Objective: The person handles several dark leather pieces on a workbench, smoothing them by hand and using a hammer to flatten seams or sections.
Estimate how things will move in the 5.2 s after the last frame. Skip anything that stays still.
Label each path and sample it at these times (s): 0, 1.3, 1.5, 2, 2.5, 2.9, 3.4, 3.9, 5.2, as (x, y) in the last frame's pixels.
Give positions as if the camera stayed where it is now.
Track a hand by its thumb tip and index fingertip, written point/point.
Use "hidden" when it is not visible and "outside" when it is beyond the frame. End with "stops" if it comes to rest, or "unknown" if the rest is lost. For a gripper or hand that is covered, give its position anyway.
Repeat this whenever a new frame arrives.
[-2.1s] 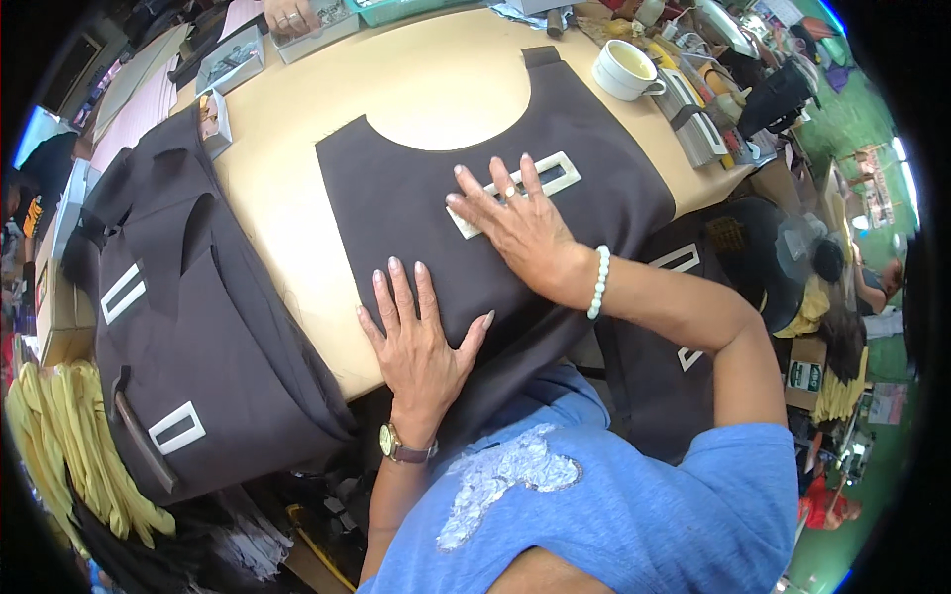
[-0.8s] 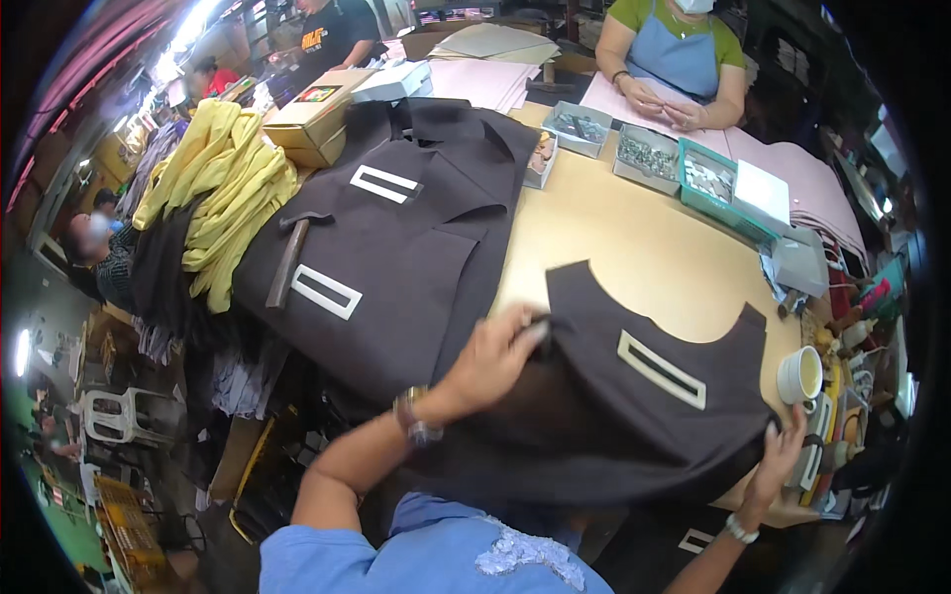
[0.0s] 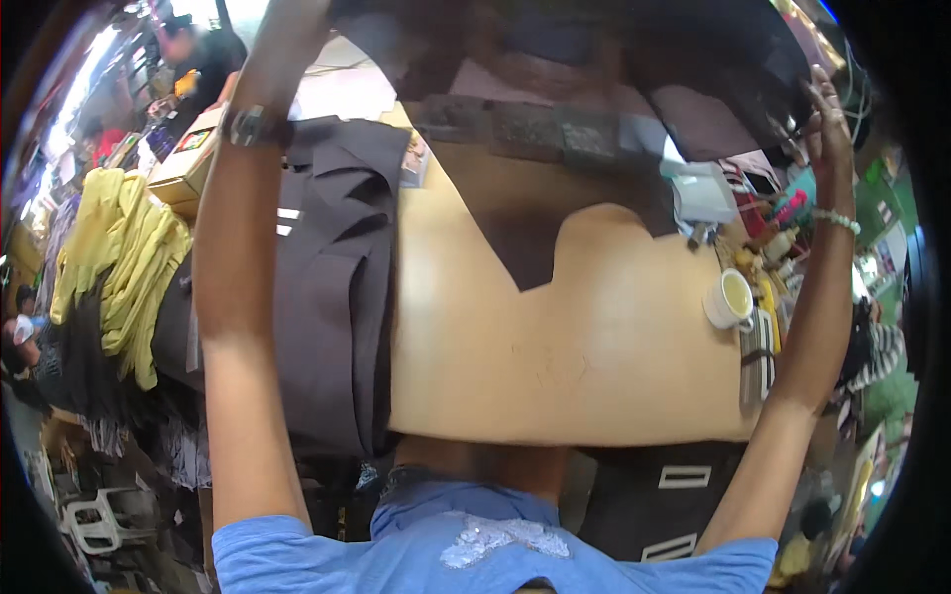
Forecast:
dark leather piece with white rectangular handles: (550, 104) (526, 313) (535, 311) (529, 294) (528, 289) (522, 288) (522, 288) (522, 288) (576, 383)
left hand: outside (444, 238)/(462, 214) (422, 239)/(436, 219) (417, 173)/(425, 152) (440, 157)/(438, 122) (499, 400)/(508, 335) (494, 431)/(494, 370) (407, 382)/(423, 351) (482, 284)/(469, 267)
right hand: (801, 85)/(806, 67) (665, 247)/(681, 217) (646, 227)/(664, 201) (629, 161)/(651, 141) (633, 149)/(662, 134) (539, 347)/(564, 290) (623, 374)/(658, 336) (670, 353)/(719, 333) (688, 444)/(723, 460)

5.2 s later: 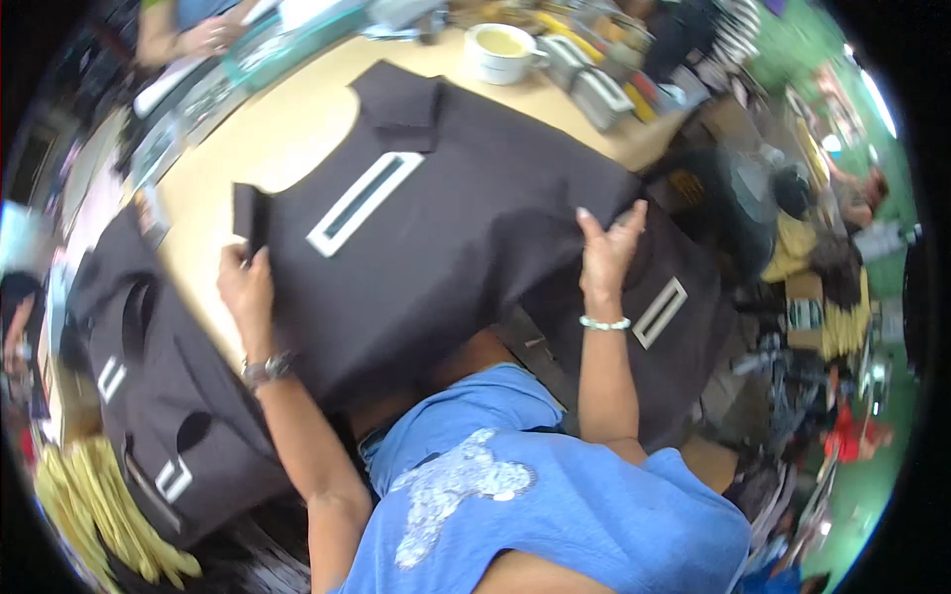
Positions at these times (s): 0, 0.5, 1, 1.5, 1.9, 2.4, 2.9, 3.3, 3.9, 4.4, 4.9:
dark leather piece with white rectangular handles: (423, 245) (567, 261) (632, 309) (615, 301) (617, 305) (492, 363) stops
dark leather piece with white rectangular handles: (193, 445) (193, 445) (193, 445) (193, 445) (193, 445) (193, 445) (193, 445) (182, 470) (196, 459) (189, 483) (295, 335)
left hand: (263, 247)/(245, 245) (450, 227)/(443, 180) (533, 275)/(528, 245) (502, 271)/(485, 245) (501, 274)/(486, 253) (456, 385)/(457, 342) (191, 434)/(168, 438) (207, 400)/(193, 396) (177, 453)/(161, 440) (156, 488)/(142, 481) (165, 392)/(141, 383)
right hand: (584, 213)/(640, 201) (694, 281)/(722, 291) (713, 283)/(739, 294) (697, 265)/(726, 269) (693, 285)/(730, 297) (523, 206)/(555, 161) (188, 352)/(155, 311) (168, 335)/(148, 303) (190, 392)/(161, 334) (177, 342)/(166, 269) (418, 165)/(441, 100)

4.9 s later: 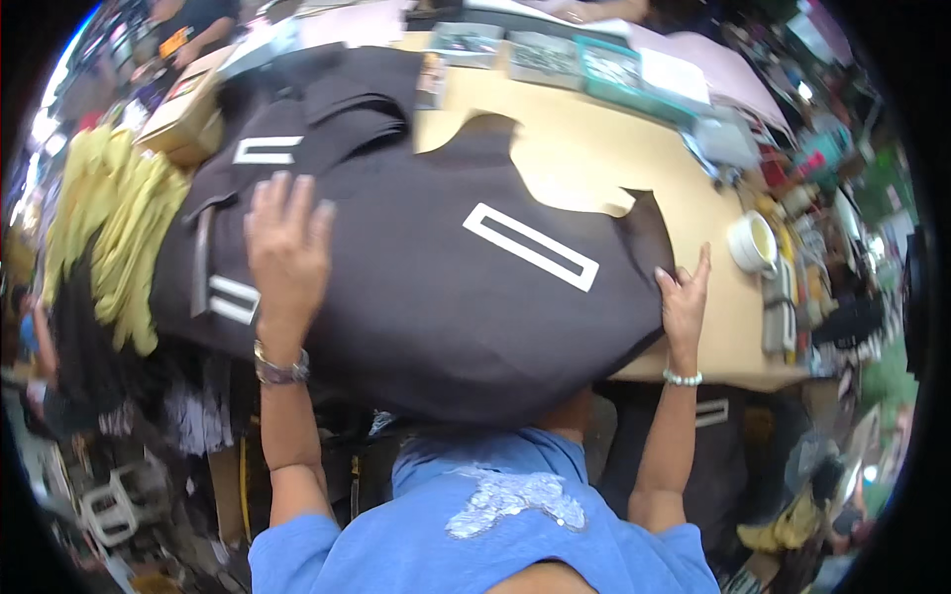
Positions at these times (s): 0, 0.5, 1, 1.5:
dark leather piece with white rectangular handles: (468, 290) (571, 349) (579, 357) (584, 362)
left hand: (335, 217)/(317, 185) (568, 376)/(563, 340) (561, 335)/(552, 265) (561, 334)/(552, 258)
right hand: (664, 272)/(707, 245) (702, 285)/(740, 257) (707, 384)/(731, 378) (718, 343)/(751, 313)

